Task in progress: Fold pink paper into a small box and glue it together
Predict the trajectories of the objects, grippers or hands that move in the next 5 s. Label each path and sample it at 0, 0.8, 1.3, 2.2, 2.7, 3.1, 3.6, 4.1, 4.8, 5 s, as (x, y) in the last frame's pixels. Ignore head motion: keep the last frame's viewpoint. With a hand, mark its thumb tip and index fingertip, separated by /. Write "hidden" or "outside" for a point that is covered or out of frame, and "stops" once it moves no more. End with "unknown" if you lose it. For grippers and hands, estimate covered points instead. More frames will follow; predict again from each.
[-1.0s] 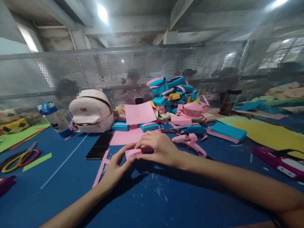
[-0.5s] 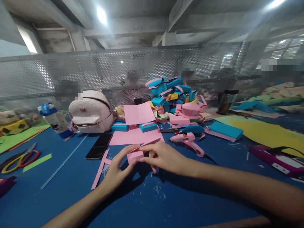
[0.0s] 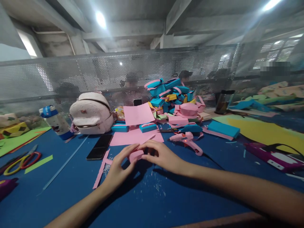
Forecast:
folded pink paper box: (136, 155) (140, 138) (137, 137) (136, 140) (136, 139) (140, 140) stops
pink hot glue gun: (187, 139) (187, 139) (187, 139) (187, 139) (187, 139) (187, 140) (183, 148) (164, 150) stops
left hand: (136, 159)/(139, 145) (134, 153)/(132, 138) (134, 152)/(122, 135) (133, 153)/(121, 135) (132, 154)/(117, 132) (136, 158)/(120, 132) (135, 158)/(117, 132) (136, 161)/(118, 133) stops
right hand: (142, 156)/(138, 150) (145, 151)/(135, 151) (145, 152)/(136, 151) (145, 152)/(137, 144) (184, 155)/(190, 164) (188, 145)/(187, 144) (178, 156)/(176, 161) (160, 156)/(160, 162) (159, 155)/(164, 167) (160, 155)/(164, 167)

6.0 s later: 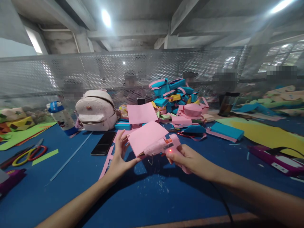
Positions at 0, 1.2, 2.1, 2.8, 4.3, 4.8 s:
folded pink paper box: (146, 137) (147, 138) (146, 138) (146, 138) (143, 134) (154, 132)
pink hot glue gun: (168, 147) (174, 145) (180, 142) (183, 142) (182, 134) (189, 136)
left hand: (141, 158)/(126, 131) (141, 158)/(126, 131) (141, 157)/(126, 131) (140, 157)/(125, 131) (138, 149)/(124, 129) (148, 144)/(136, 125)
right hand: (165, 152)/(171, 164) (171, 149)/(179, 160) (178, 147)/(186, 157) (179, 146)/(188, 158) (179, 139)/(183, 142) (190, 138)/(193, 138)

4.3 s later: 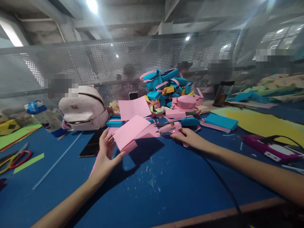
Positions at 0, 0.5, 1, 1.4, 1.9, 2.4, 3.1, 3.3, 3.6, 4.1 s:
folded pink paper box: (131, 133) (143, 129) (147, 135) (147, 135) stops
pink hot glue gun: (174, 130) (181, 132) hidden hidden hidden (175, 124) stops
left hand: (125, 150)/(110, 128) (137, 144)/(124, 123) (144, 149)/(132, 128) (143, 148)/(132, 129) (143, 146)/(133, 128) (145, 151)/(133, 129) stops
right hand: (170, 135)/(175, 138) (182, 133)/(185, 133) (161, 133)/(156, 132) (157, 133)/(154, 136) (157, 136)/(155, 138) (154, 145)/(151, 143) (153, 148)/(147, 149) (153, 148)/(147, 148) (153, 148)/(147, 150) (155, 145)/(149, 148)

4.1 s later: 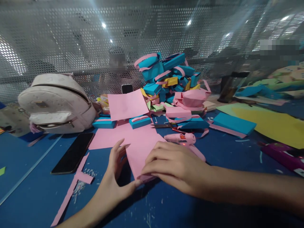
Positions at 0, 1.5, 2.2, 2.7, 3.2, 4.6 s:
left hand: (141, 177)/(124, 140) (137, 177)/(120, 140) (134, 171)/(121, 140) (140, 180)/(121, 140) (140, 181)/(121, 141) (135, 174)/(121, 141)
right hand: (153, 173)/(144, 176) (150, 175)/(149, 169) (150, 176)/(147, 161) (149, 178)/(149, 165) (151, 174)/(149, 169) (151, 177)/(148, 163)

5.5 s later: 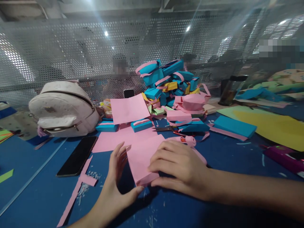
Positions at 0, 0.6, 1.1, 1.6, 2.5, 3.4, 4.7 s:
folded pink paper box: (143, 160) (145, 162) (145, 163) (144, 161) (129, 167) (129, 166) (135, 150)
left hand: (143, 182)/(124, 144) (145, 187)/(125, 146) (145, 188)/(126, 146) (144, 186)/(126, 146) (135, 185)/(119, 150) (137, 184)/(121, 148) (130, 168)/(118, 143)
right hand: (151, 183)/(150, 171) (153, 179)/(152, 178) (153, 181)/(153, 178) (150, 181)/(149, 178) (128, 191)/(128, 184) (125, 194)/(125, 193) (129, 173)/(132, 179)

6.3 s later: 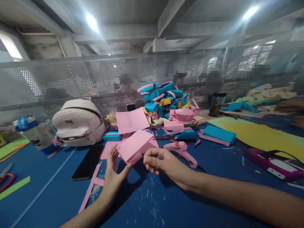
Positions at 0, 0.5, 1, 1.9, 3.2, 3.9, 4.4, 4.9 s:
folded pink paper box: (136, 146) (136, 147) (136, 147) (136, 148) (128, 146) (128, 147) (125, 143) (125, 143)
left hand: (130, 161)/(117, 145) (131, 161)/(119, 145) (131, 161)/(119, 146) (132, 162)/(120, 146) (127, 161)/(113, 145) (126, 161)/(113, 145) (124, 159)/(111, 144) (124, 158)/(110, 143)
right hand: (144, 158)/(146, 165) (142, 164)/(145, 171) (140, 169)/(138, 172) (136, 169)/(142, 175) (129, 174)/(137, 182) (126, 193)/(134, 186) (125, 179)/(128, 185) (125, 213)/(128, 178)

